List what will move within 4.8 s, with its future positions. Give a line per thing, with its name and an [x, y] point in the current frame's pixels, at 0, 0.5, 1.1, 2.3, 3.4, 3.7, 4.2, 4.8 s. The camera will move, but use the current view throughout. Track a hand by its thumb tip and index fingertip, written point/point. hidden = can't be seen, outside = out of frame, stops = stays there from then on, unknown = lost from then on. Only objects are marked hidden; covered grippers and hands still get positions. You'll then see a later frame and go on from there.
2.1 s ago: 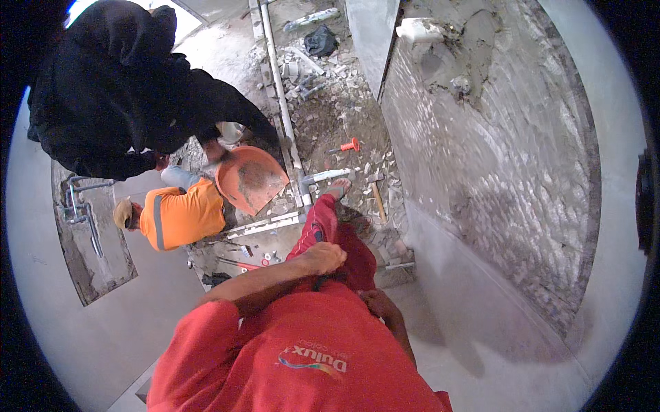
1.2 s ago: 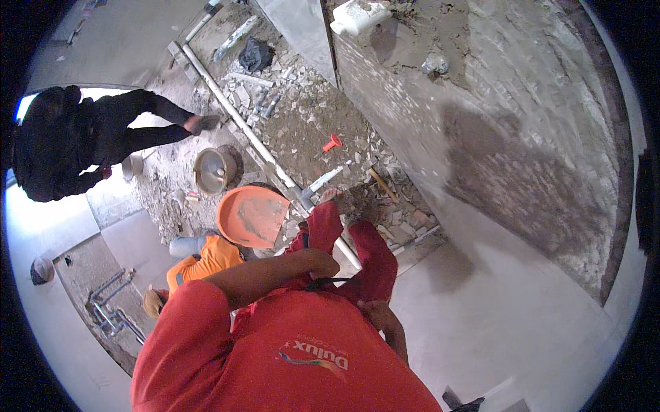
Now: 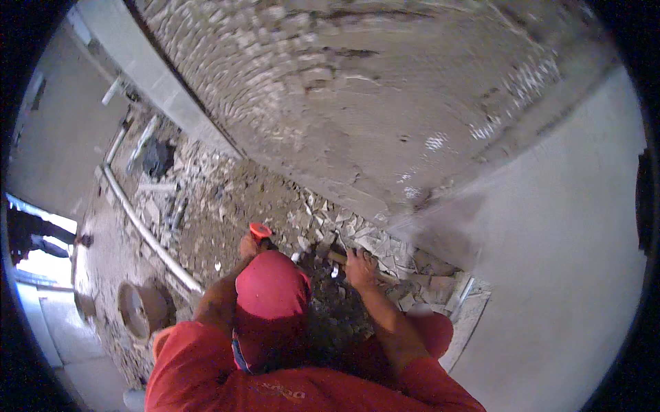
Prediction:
chisel with orange hand guard: [259, 232] [252, 191] [493, 290] [531, 240] [538, 222] [542, 213] [549, 198] [555, 192]
wooden-handled ball-peen hammer: [348, 263] [349, 265] [477, 376] [504, 384] outside [518, 390] outside [529, 334]
left hand: [267, 236]/[259, 231] [264, 196]/[260, 185] [513, 291]/[522, 285] [585, 226]/[558, 230] [583, 205]/[573, 211] [582, 197]/[574, 201] [589, 183]/[572, 191] [593, 178]/[575, 183]
right hand: [345, 266]/[350, 251] [342, 272]/[353, 265] [457, 346]/[455, 327] [452, 348]/[476, 332] [465, 385]/[477, 344] [497, 363]/[488, 329] [517, 385]/[522, 337] [535, 322]/[526, 290]

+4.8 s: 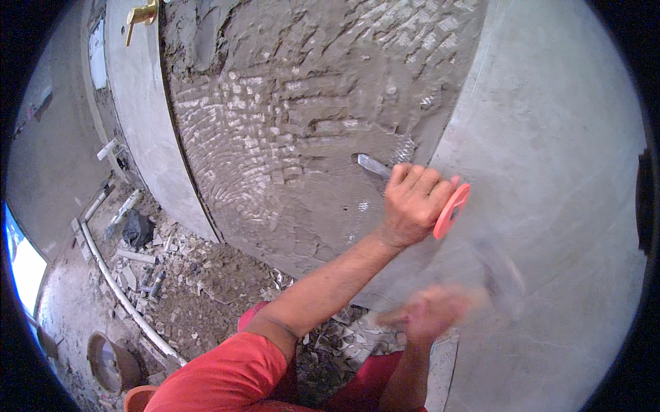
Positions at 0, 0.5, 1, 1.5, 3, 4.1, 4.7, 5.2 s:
chisel with orange hand guard: [447, 209] [444, 205] [433, 207] [432, 205] [409, 204] [410, 199] [399, 202] [392, 208]
wooden-handled ball-peen hammer: [465, 301] [466, 273] [483, 301] [497, 329] [444, 288] [427, 278] [464, 313] [465, 349]
left hand: [457, 185]/[442, 193] [450, 182]/[437, 190] [443, 183]/[431, 190] [443, 182]/[433, 185] [420, 179]/[409, 188] [419, 181]/[411, 185] [413, 180]/[403, 186] [406, 184]/[393, 191]
right hand: [482, 308]/[462, 288] [476, 290]/[448, 290] [476, 320]/[451, 306] [497, 332]/[466, 314] [415, 313]/[411, 301] [424, 288]/[412, 294] [454, 315]/[429, 304] [442, 333]/[421, 320]

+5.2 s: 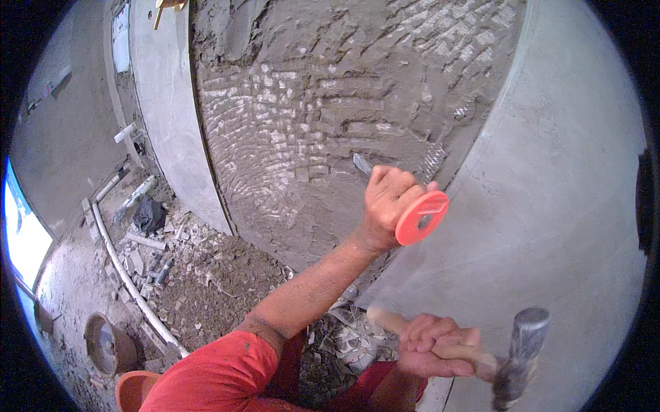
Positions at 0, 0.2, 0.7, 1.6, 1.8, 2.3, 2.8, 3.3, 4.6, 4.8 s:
chisel with orange hand guard: [417, 214] [414, 209] [405, 206] [411, 204] [409, 200] [402, 200] [396, 204] [391, 200] [404, 192] [410, 193]
wooden-handled ball-peen hammer: [474, 359] [438, 287] [457, 323] [476, 349] [433, 277] [462, 318] [459, 347] [405, 281] [427, 289] [457, 362]
left hand: [432, 192]/[420, 197] [428, 186]/[416, 194] [423, 186]/[409, 193] [424, 183]/[412, 190] [422, 179]/[411, 189] [415, 178]/[403, 188] [410, 180]/[398, 189] [405, 179]/[391, 190] [426, 165]/[407, 175] [429, 166]/[413, 174]
right hand: [454, 342]/[434, 327] [421, 300]/[416, 302] [445, 331]/[424, 318] [465, 342]/[439, 329] [425, 289]/[411, 292] [451, 316]/[426, 315] [423, 324]/[413, 317] [399, 289]/[392, 290] [398, 309]/[408, 297] [420, 347]/[417, 317]

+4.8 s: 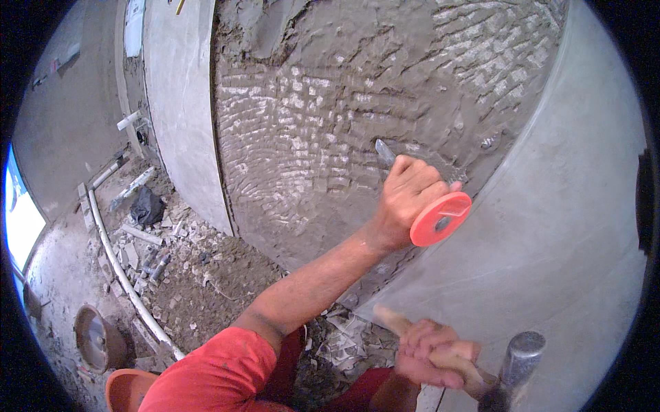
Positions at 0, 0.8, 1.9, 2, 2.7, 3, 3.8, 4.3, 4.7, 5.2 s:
chisel with orange hand guard: [436, 215] [436, 209] [457, 207] [455, 206] [454, 197] [457, 192] [452, 187] [439, 188] [432, 190] [432, 185]
wooden-handled ball-peen hammer: [467, 372] [463, 324] [457, 295] [474, 312] [465, 287] [468, 280] [468, 272] [487, 320] [478, 334] [448, 266]
left hand: [456, 192]/[441, 198] [452, 186]/[438, 192] [477, 188]/[466, 193] [475, 186]/[464, 190] [472, 180]/[463, 182] [470, 176]/[463, 177] [466, 173]/[459, 174] [458, 173]/[449, 172] [450, 172]/[440, 174] [446, 175]/[438, 172]
right hand: [435, 358]/[430, 331] [439, 306]/[433, 305] [461, 314]/[439, 307] [471, 329]/[444, 320] [455, 304]/[445, 296] [449, 303]/[439, 298] [451, 277]/[440, 294] [473, 314]/[451, 317] [445, 310]/[437, 317] [432, 277]/[422, 284]

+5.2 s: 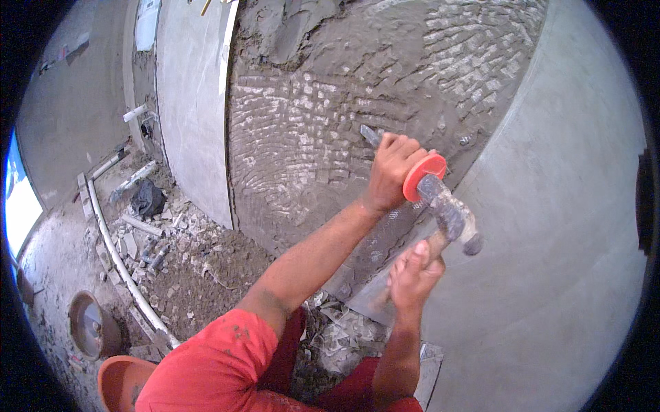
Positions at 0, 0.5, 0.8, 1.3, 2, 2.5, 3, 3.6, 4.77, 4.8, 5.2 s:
chisel with orange hand guard: [420, 174] [414, 188] [416, 193] [399, 180] [437, 162] [431, 146] [409, 149] [416, 163] [416, 147] [418, 148] [411, 151]
wooden-handled ball-peen hammer: [435, 244] [420, 262] [438, 299] [422, 244] [479, 286] [452, 224] [428, 232] [465, 276] [480, 297] [478, 292] [432, 242]
left hand: [432, 166]/[425, 163] [433, 179]/[422, 182] [428, 173]/[416, 178] [416, 167]/[407, 168] [452, 148]/[443, 145] [444, 142]/[439, 137] [427, 138]/[416, 139] [436, 151]/[426, 148] [433, 133]/[424, 137] [430, 133]/[422, 136] [421, 137]/[415, 133]
right hand: [421, 252]/[412, 261] [406, 285]/[413, 282] [415, 281]/[407, 284] [410, 251]/[404, 260] [459, 282]/[438, 278] [450, 231]/[434, 246] [408, 243]/[410, 250] [463, 282]/[440, 271] [469, 292]/[450, 277] [452, 278]/[440, 271] [412, 228]/[410, 240]

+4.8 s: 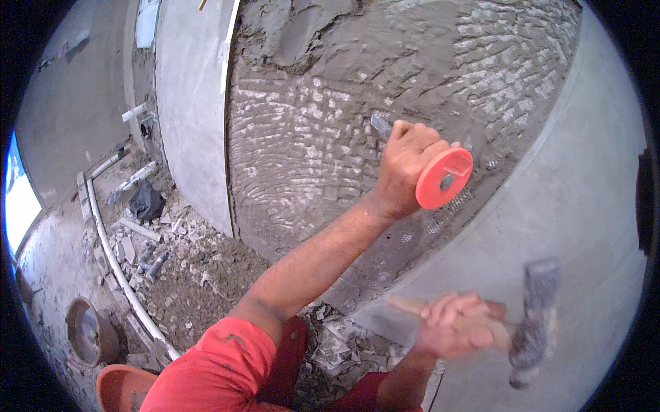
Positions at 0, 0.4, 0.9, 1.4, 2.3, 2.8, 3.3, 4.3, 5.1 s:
chisel with orange hand guard: [440, 174] [432, 177] [424, 159] [423, 158] [411, 169] [389, 150] [416, 276] [470, 255] [484, 245]
wooden-handled ball-peen hammer: [492, 331] [448, 276] [448, 265] [462, 264] [466, 306] [417, 234] [444, 347] [479, 338] [495, 352]
left hand: [454, 157]/[445, 161] [444, 161]/[438, 157] [442, 150]/[438, 143] [437, 151]/[433, 142] [430, 153]/[419, 154] [407, 142]/[399, 138] [438, 262]/[424, 262] [488, 242]/[481, 240] [495, 233]/[490, 231]
right hand: [468, 318]/[454, 305] [429, 261]/[424, 271] [434, 265]/[426, 275] [453, 257]/[434, 278] [446, 292]/[430, 294] [404, 237]/[401, 254] [448, 360]/[430, 339] [470, 345]/[461, 337] [490, 334]/[468, 332]

